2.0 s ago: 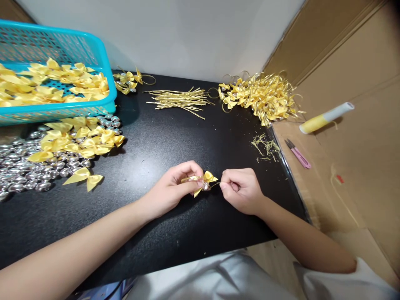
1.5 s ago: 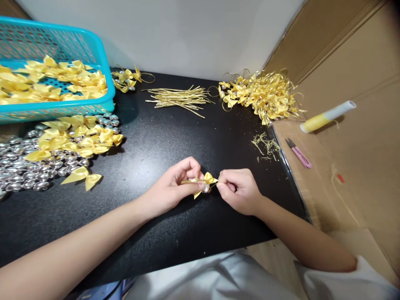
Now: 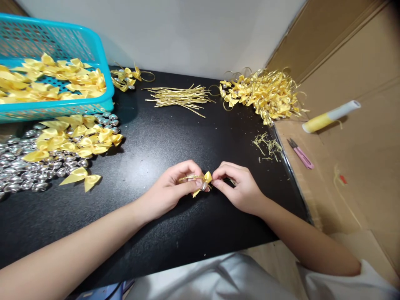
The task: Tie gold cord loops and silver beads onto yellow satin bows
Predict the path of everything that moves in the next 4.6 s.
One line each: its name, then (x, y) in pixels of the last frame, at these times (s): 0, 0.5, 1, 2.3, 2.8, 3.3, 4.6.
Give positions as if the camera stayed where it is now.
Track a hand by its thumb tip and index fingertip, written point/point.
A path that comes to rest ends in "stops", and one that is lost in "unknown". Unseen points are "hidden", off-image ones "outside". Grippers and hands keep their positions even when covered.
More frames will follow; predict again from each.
right hand: (214, 180)/(213, 185) (219, 178)/(214, 184) (222, 179)/(216, 185) (220, 180)/(214, 188) (221, 179)/(215, 187) stops

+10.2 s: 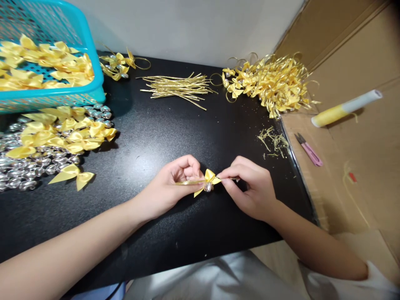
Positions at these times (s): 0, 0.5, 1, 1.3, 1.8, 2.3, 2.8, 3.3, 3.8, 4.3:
left hand: (211, 184)/(196, 179) (212, 184)/(197, 181) (211, 183)/(194, 181) (214, 183)/(195, 181) (214, 185)/(195, 180) (214, 186)/(199, 182) (213, 185)/(199, 183) (212, 186)/(199, 183) (212, 187)/(203, 184) (211, 188)/(202, 187)

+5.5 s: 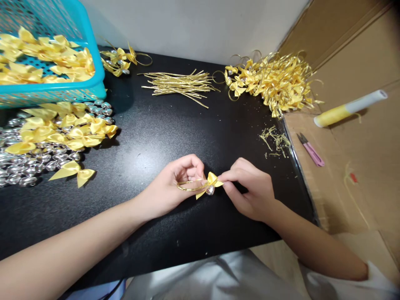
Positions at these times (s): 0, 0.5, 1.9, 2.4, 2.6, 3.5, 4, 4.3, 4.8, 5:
left hand: (216, 184)/(201, 180) (215, 186)/(200, 179) (210, 185)/(203, 180) (209, 185)/(212, 182) (209, 185)/(208, 180) (211, 184)/(198, 184) (210, 184)/(204, 184) stops
right hand: (226, 180)/(220, 187) (224, 178)/(217, 185) (217, 179)/(216, 182) (217, 179)/(216, 183) (219, 179)/(218, 183) (223, 178)/(219, 184) (223, 177)/(219, 182) (224, 178)/(218, 184) stops

